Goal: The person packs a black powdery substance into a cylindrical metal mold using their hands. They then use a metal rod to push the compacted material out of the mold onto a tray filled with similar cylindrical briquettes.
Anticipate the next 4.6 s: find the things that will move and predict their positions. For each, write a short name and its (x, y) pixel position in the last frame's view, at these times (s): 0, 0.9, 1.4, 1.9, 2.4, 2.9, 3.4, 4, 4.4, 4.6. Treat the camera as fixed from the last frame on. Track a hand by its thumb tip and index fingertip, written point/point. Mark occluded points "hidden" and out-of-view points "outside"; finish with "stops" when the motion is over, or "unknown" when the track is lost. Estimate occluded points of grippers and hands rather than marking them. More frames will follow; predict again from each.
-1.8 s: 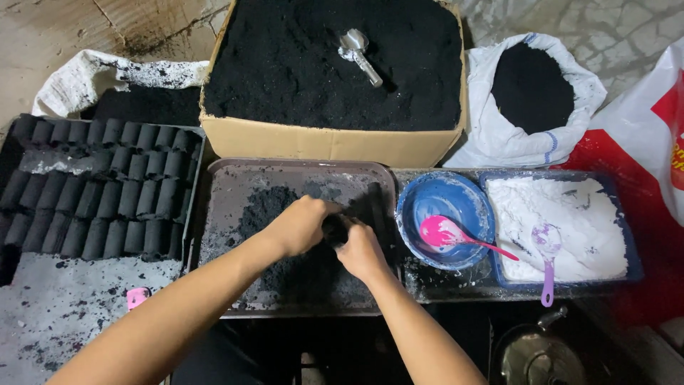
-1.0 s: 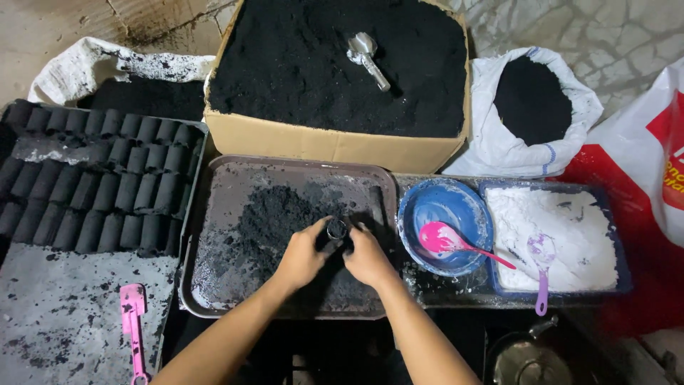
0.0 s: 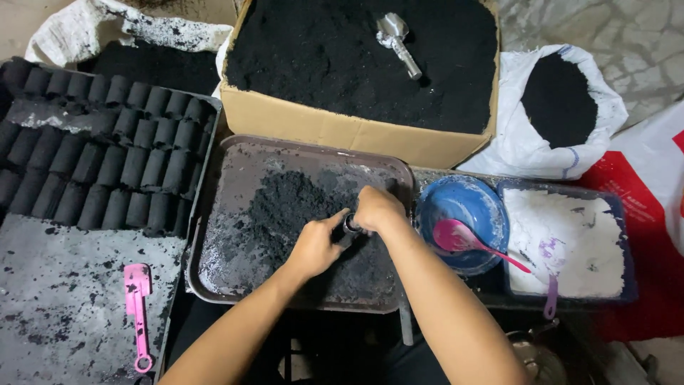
long gray metal rod: (402, 287) (401, 263) (390, 276) (424, 239) (423, 207) (453, 225) (413, 204) (393, 183) (395, 197) (408, 201)
left hand: (340, 249)/(348, 212) (352, 246)/(351, 212) (377, 235)/(363, 203) (368, 234)/(365, 229) (367, 233)/(363, 227) stops
right hand: (358, 222)/(365, 213) (413, 303)/(390, 291) (400, 305)/(376, 301) (404, 239)/(396, 231) (396, 191)/(390, 212) (431, 203)/(433, 202) (406, 188)/(400, 190) (375, 175)/(384, 168) (381, 184)/(385, 187) (395, 176)/(396, 187)

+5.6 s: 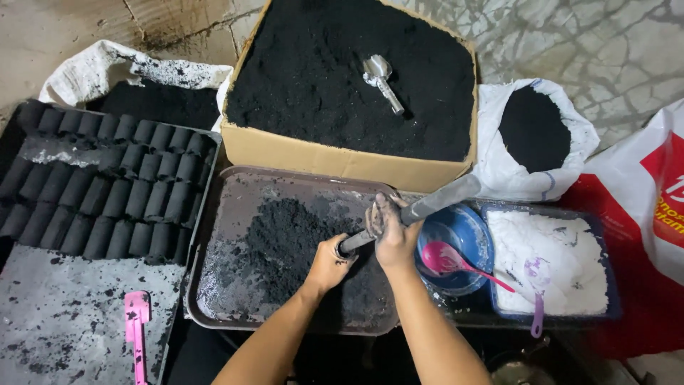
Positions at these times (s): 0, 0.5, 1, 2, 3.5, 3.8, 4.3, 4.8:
long gray metal rod: (398, 219) (388, 230) (389, 240) (386, 214) (391, 264) (391, 242) (386, 216) (398, 241)
right hand: (381, 203)/(383, 209) (379, 207)/(386, 210) (376, 213)/(375, 230) (371, 193)/(369, 211) (386, 239)/(393, 237) (389, 222)/(393, 222) (371, 202)/(371, 204) (388, 225)/(389, 225)

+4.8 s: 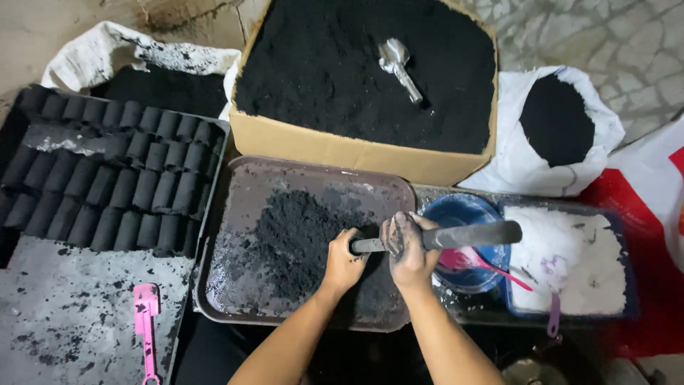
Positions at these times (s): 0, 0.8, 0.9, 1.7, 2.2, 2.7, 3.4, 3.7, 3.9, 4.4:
long gray metal rod: (416, 241) (402, 207) (401, 210) (415, 260) (414, 242) (396, 229) (416, 297) (413, 277) (408, 258) (406, 243)
left hand: (365, 248)/(364, 246) (368, 257)/(361, 254) (365, 257)/(361, 256) (368, 256)/(366, 253) (369, 255)/(365, 250) (367, 253)/(361, 253) (354, 262)/(354, 258) (361, 255)/(359, 252) (365, 255)/(361, 252) (366, 252)/(361, 247)
right hand: (406, 223)/(407, 224) (373, 199)/(377, 206) (370, 203)/(372, 203) (411, 237)/(414, 238) (401, 221)/(402, 224) (371, 215)/(385, 212) (411, 278)/(417, 285) (421, 268)/(408, 252) (403, 224)/(403, 216) (391, 223)/(395, 220)

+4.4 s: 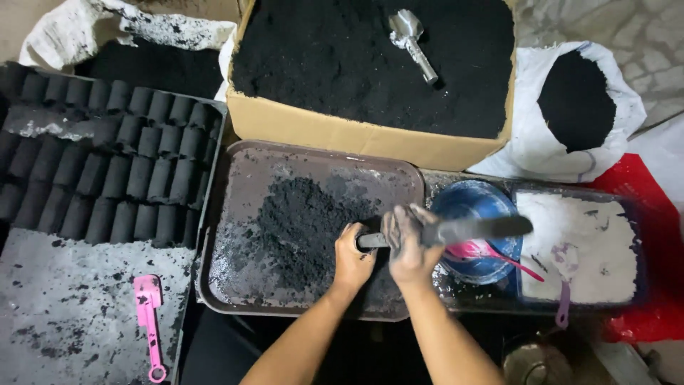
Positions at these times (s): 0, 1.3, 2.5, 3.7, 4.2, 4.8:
long gray metal rod: (419, 235) (450, 294) (415, 244) (460, 275) (425, 254) (418, 224)
right hand: (404, 214)/(408, 211) (440, 269)/(442, 293) (395, 225)/(401, 223) (450, 250)/(454, 272) (408, 227)/(411, 221) (401, 209)/(407, 207)

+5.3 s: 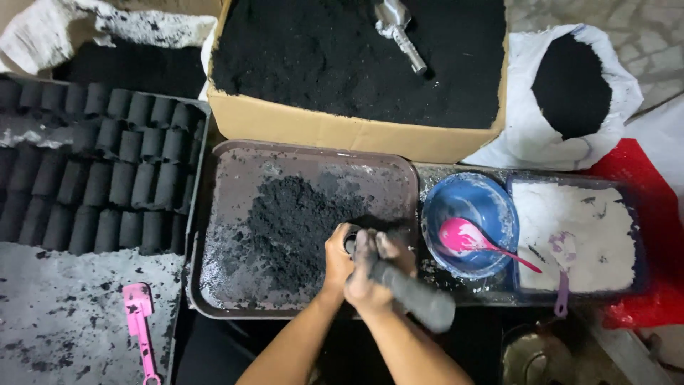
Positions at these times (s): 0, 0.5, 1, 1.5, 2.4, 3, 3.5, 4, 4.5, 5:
long gray metal rod: (381, 272) (408, 226) (415, 224) (380, 253) (414, 212) (415, 228) (408, 246) (400, 258) (429, 212) (422, 213)
left hand: (367, 240)/(361, 239) (364, 254)/(365, 245) (366, 254)/(368, 248) (368, 242)/(361, 239) (372, 259)/(367, 251) (370, 255)/(363, 254) (368, 252)/(360, 239) (378, 254)/(370, 255) (377, 255)/(368, 254) (374, 251)/(369, 249)
right hand: (366, 238)/(365, 240) (377, 207)/(386, 204) (388, 207)/(395, 202) (353, 227)/(369, 224) (382, 196)/(388, 197) (397, 212)/(403, 209) (394, 222)/(408, 223) (381, 246)/(395, 236) (404, 197)/(419, 222) (409, 202)/(407, 200)

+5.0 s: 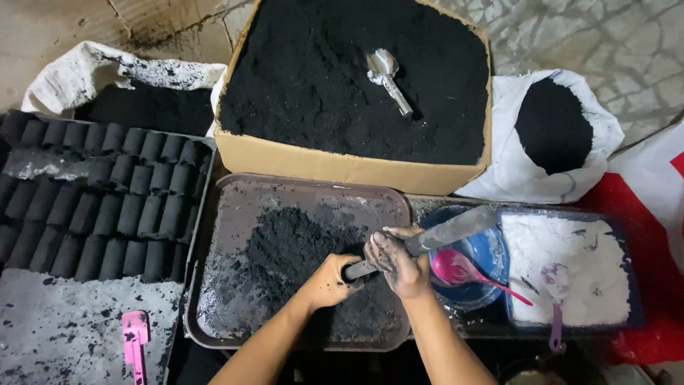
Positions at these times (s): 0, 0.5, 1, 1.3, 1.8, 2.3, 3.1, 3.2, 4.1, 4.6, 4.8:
long gray metal rod: (405, 248) (406, 275) (415, 285) (410, 269) (385, 275) (386, 288) (380, 267) (380, 264) (378, 348) (400, 269) (397, 261)
left hand: (363, 283)/(357, 281) (362, 280)/(356, 283) (363, 280)/(360, 282) (360, 278)/(357, 281) (362, 280)/(362, 278) (362, 284)/(363, 281) (355, 279)/(356, 281) (356, 280)/(355, 282) (346, 283)/(343, 283) (353, 276)/(350, 276) (353, 273)/(350, 273)
right hand: (393, 237)/(391, 235) (392, 254)/(395, 254) (401, 257)/(397, 272) (397, 243)/(395, 258) (370, 249)/(374, 254) (373, 262)/(383, 262) (356, 248)/(370, 244) (346, 245)/(362, 241) (365, 315)/(364, 331) (378, 247)/(379, 256) (370, 244)/(375, 244)

